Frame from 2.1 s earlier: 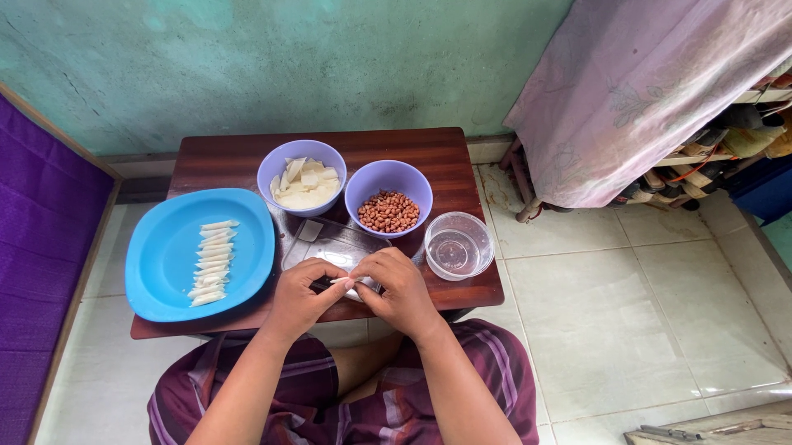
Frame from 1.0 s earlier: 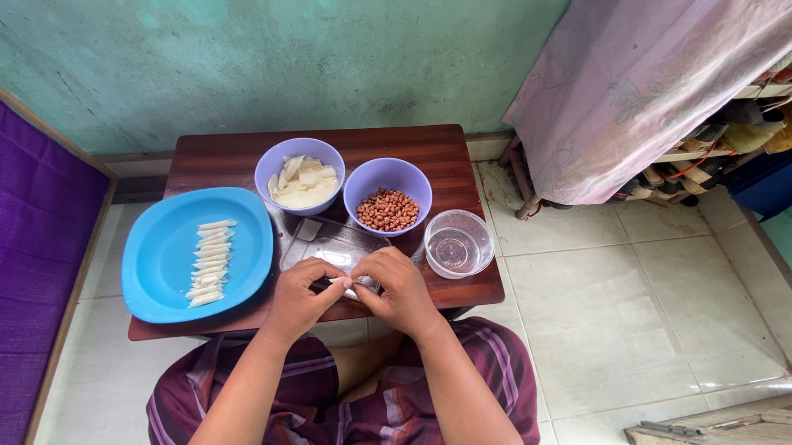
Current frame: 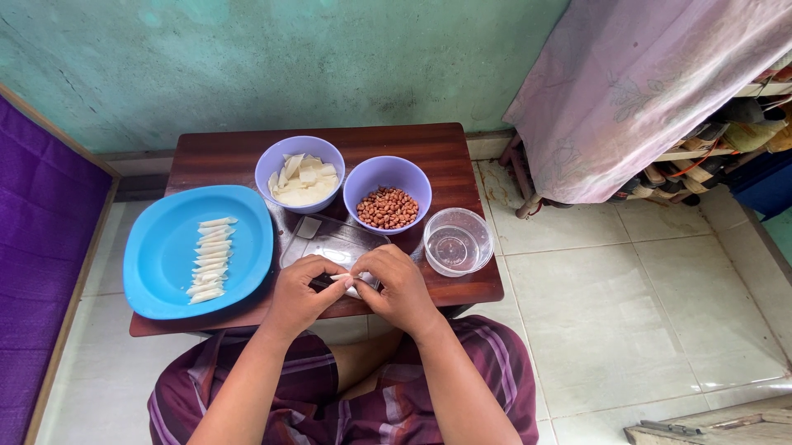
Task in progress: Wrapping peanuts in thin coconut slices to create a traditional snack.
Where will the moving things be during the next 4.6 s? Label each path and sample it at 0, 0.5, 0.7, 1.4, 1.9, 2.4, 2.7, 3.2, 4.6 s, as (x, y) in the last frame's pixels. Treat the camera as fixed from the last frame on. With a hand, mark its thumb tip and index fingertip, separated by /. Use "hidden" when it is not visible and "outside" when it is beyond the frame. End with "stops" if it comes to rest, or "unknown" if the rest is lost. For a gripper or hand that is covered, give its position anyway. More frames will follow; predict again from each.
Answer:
small white coconut-slice peanut roll: (343, 277) (338, 271) (340, 271) (336, 277) (251, 264) (152, 216) (159, 207) (178, 206) (205, 219)
left hand: (349, 283)/(346, 279) (345, 276)/(344, 272) (345, 275)/(345, 269) (339, 272)/(338, 272) (264, 267)/(261, 264) (158, 221)/(158, 217) (162, 210)/(159, 204) (181, 212)/(179, 206) (193, 213)/(200, 204)
right hand: (353, 279)/(352, 274) (350, 279)/(350, 272) (350, 276)/(349, 273) (342, 278)/(340, 270) (265, 259)/(256, 261) (170, 219)/(160, 212) (173, 208)/(167, 201) (192, 208)/(185, 200) (215, 215)/(198, 210)

